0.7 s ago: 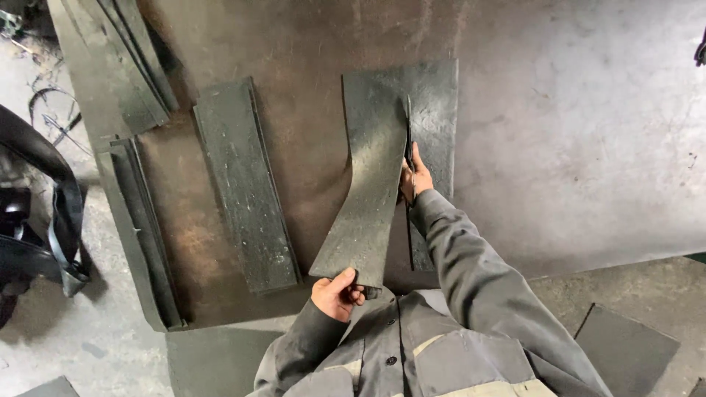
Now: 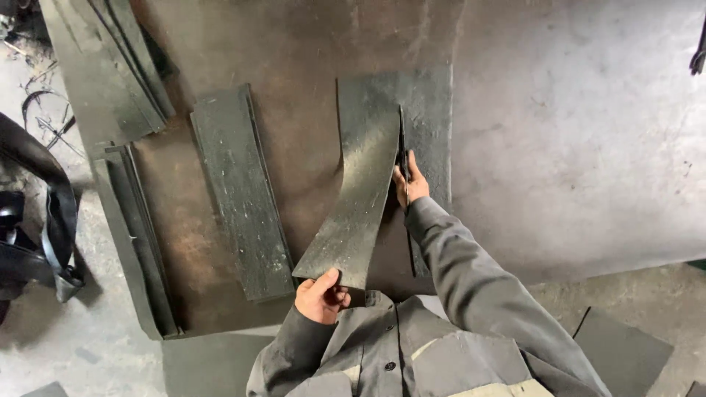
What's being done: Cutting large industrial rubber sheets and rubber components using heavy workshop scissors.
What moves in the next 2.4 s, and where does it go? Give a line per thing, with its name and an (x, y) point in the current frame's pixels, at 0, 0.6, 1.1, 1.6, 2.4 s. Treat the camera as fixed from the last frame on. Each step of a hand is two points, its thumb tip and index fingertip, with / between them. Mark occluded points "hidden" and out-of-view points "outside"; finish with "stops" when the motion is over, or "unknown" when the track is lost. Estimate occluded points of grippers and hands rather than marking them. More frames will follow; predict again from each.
heavy workshop scissors: (403, 149) (402, 136) (397, 135) (386, 128) (372, 102)
wide dark rubber strip: (361, 187) (359, 194) (349, 193) (335, 191) (325, 193)
left hand: (330, 271)/(334, 281) (328, 286)/(334, 296) (324, 280)/(331, 287) (312, 277)/(319, 283) (331, 298)/(327, 309)
right hand: (395, 168)/(409, 150) (396, 148)/(403, 132) (391, 153)/(404, 134) (381, 143)/(389, 126) (369, 124)/(382, 103)

